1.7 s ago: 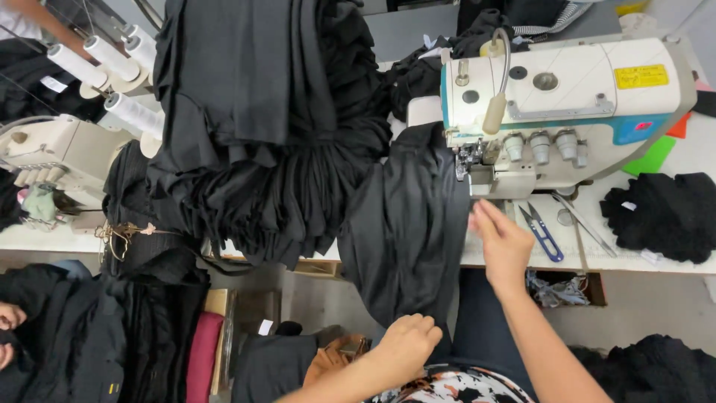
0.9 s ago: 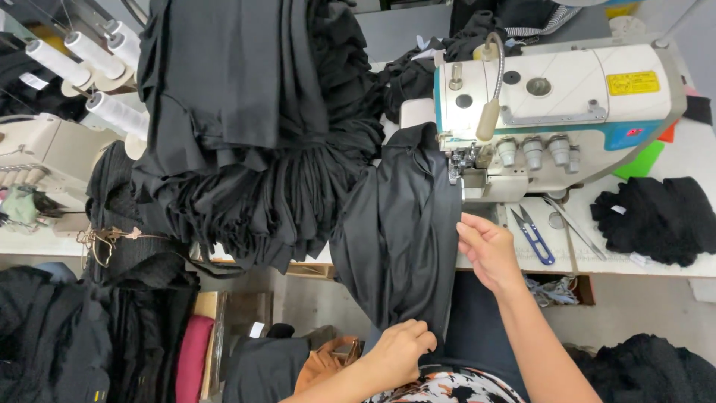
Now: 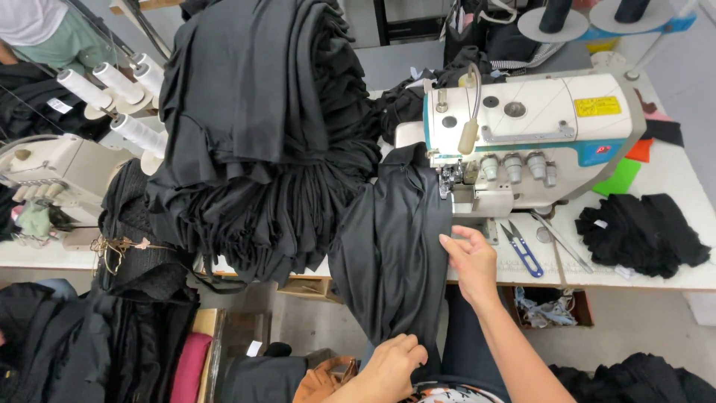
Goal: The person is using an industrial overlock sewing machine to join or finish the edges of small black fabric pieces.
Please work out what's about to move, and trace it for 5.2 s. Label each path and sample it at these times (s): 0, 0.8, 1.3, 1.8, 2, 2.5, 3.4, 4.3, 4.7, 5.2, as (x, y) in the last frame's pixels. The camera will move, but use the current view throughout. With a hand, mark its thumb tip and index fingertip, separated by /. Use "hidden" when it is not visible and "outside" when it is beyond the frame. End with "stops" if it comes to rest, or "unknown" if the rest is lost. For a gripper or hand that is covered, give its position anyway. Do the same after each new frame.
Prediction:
black fabric garment: (394, 249) (391, 231) (392, 221) (394, 212) (392, 208) (390, 220) (387, 208) (383, 208) (385, 218) (383, 217)
left hand: (404, 367)/(419, 364) (408, 336)/(422, 329) (412, 298)/(425, 295) (423, 287)/(430, 292) (422, 282)/(432, 278) (427, 289)/(436, 293) (435, 242)/(434, 240) (443, 210)/(442, 214) (450, 215)/(451, 209) (448, 205)/(453, 198)
right hand: (443, 236)/(449, 231) (442, 223)/(442, 226) (450, 224)/(456, 233) (375, 249)/(380, 219) (368, 260)/(356, 224) (444, 224)/(468, 243) (451, 232)/(441, 225) (433, 243)/(426, 228) (447, 259)/(439, 247) (451, 262)/(442, 252)

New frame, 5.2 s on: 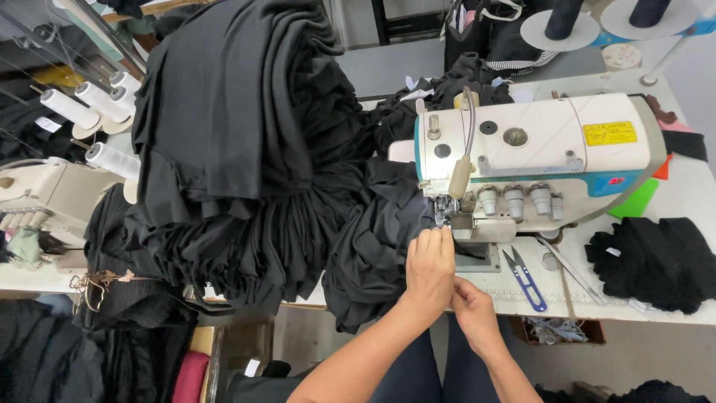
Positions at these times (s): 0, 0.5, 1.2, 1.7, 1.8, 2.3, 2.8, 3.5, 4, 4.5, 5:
black fabric garment: (373, 244) (387, 231) (381, 245) (388, 268) (389, 273) (416, 273) (414, 282) (413, 292) (411, 306) (362, 306) (351, 197)
left hand: (441, 235)/(446, 227) (397, 249)/(396, 243) (340, 242)/(351, 211) (371, 313)/(362, 305) (348, 293)/(348, 289) (327, 245)/(335, 244) (374, 282)/(368, 283) (372, 322)/(368, 316) (358, 331)/(356, 336) (217, 339)/(250, 322) (239, 104)/(253, 104)
right hand: (447, 289)/(438, 277) (434, 302)/(427, 288) (394, 297)/(393, 278) (431, 274)/(426, 267) (457, 276)/(452, 268) (524, 266)/(524, 258) (506, 276)/(504, 267) (506, 275)/(505, 273) (488, 293)/(487, 287) (381, 350)/(419, 294) (370, 223)/(370, 223)

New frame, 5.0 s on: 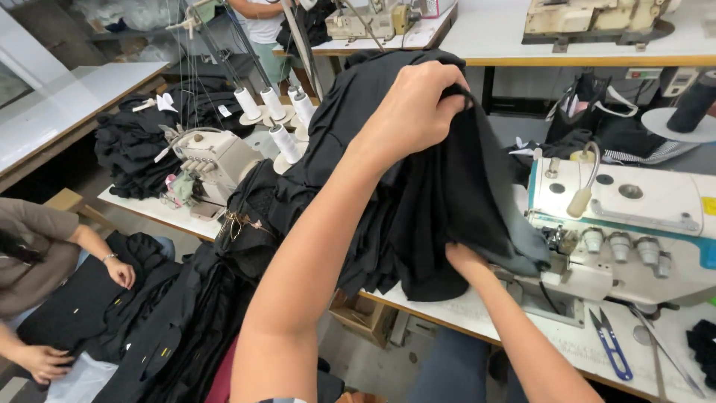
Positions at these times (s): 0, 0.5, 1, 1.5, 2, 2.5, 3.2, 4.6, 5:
black fabric garment: (464, 207) (452, 194) (453, 190) (440, 202) (426, 208) (446, 240) (453, 252) (457, 264) (455, 263)
left hand: (464, 95)/(468, 99) (425, 57)/(428, 65) (426, 48)/(432, 49) (400, 76)/(399, 80) (372, 97)/(374, 98) (398, 172)/(401, 152) (437, 179)/(444, 175) (459, 224)/(464, 220) (444, 231)/(449, 222)
right hand: (454, 251)/(453, 251) (471, 280)/(471, 263) (473, 275)/(483, 258) (489, 244)/(493, 227) (479, 229)/(491, 227) (571, 266)/(570, 265) (501, 280)/(506, 272) (478, 258)/(486, 256) (485, 260)/(484, 257)

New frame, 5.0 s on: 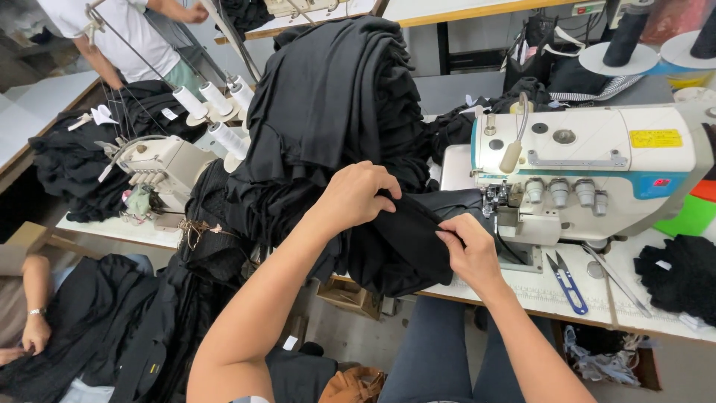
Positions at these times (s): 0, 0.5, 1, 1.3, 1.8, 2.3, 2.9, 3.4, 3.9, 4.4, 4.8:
black fabric garment: (408, 238) (409, 238) (389, 196) (379, 194) (376, 198) (375, 202) (373, 201) (375, 200) (375, 200) (439, 251) (433, 245)
left hand: (392, 209)/(394, 199) (397, 203)/(398, 195) (331, 104)/(326, 103) (297, 92)/(290, 92) (292, 94)/(287, 95) (291, 101)/(286, 102) (287, 102)/(282, 102) (282, 99)/(277, 99) (287, 100)/(282, 102) (436, 218)/(438, 217) (443, 226)/(455, 220)
right hand: (438, 230)/(437, 227) (442, 232)/(445, 230) (461, 223)/(464, 219) (466, 208)/(466, 205) (469, 199)/(467, 194) (464, 206)/(462, 201) (459, 210)/(462, 207) (463, 208)/(469, 202) (451, 210)/(454, 196) (484, 283)/(471, 278) (485, 288)/(470, 282)

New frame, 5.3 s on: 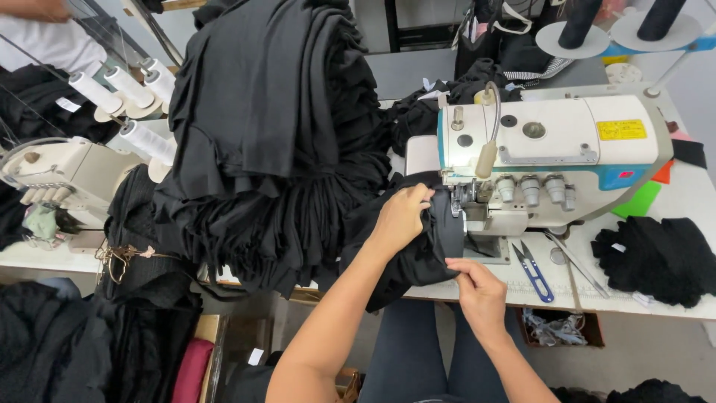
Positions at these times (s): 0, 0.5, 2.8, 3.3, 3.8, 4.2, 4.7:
black fabric garment: (405, 244) (407, 225) (404, 283) (402, 282) (401, 281) (401, 276) (402, 266)
left hand: (412, 208)/(428, 200) (418, 159)/(415, 158) unknown
right hand: (462, 271)/(447, 266) (462, 230)/(452, 225) (375, 290)/(387, 251) (444, 270)/(442, 265) (456, 254)/(461, 246) (454, 260)/(457, 248) (456, 252)/(460, 240)

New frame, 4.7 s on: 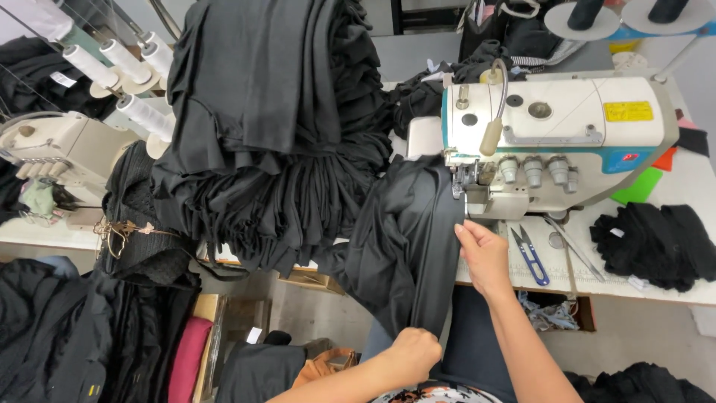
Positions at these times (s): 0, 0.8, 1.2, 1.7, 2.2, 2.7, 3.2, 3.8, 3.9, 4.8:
black fabric garment: (403, 244) (404, 220) (405, 215) (401, 207) (400, 208) (397, 212) (398, 214) (404, 211) (402, 211) (394, 198)
blue thread snips: (530, 255) (530, 255) (530, 255) (530, 255) (530, 255) (530, 255) (530, 255) (530, 255) (529, 255) (465, 207)
left hand: (421, 361)/(424, 362) (429, 303)/(433, 308) (438, 272)/(440, 279) (451, 235)/(452, 236) (451, 225)/(451, 227) (454, 218)/(456, 223) (449, 211)/(459, 225) (457, 215)/(462, 211) (451, 219)/(461, 212) (440, 198)/(438, 196)
right hand: (458, 229)/(462, 219) (458, 229)/(456, 219) (459, 228)/(461, 218) (462, 223)/(458, 216) (446, 237)/(437, 224) (441, 255)/(433, 234) (439, 263)/(431, 260) (512, 274)/(513, 259) (522, 273)/(527, 262) (468, 217)/(474, 202)

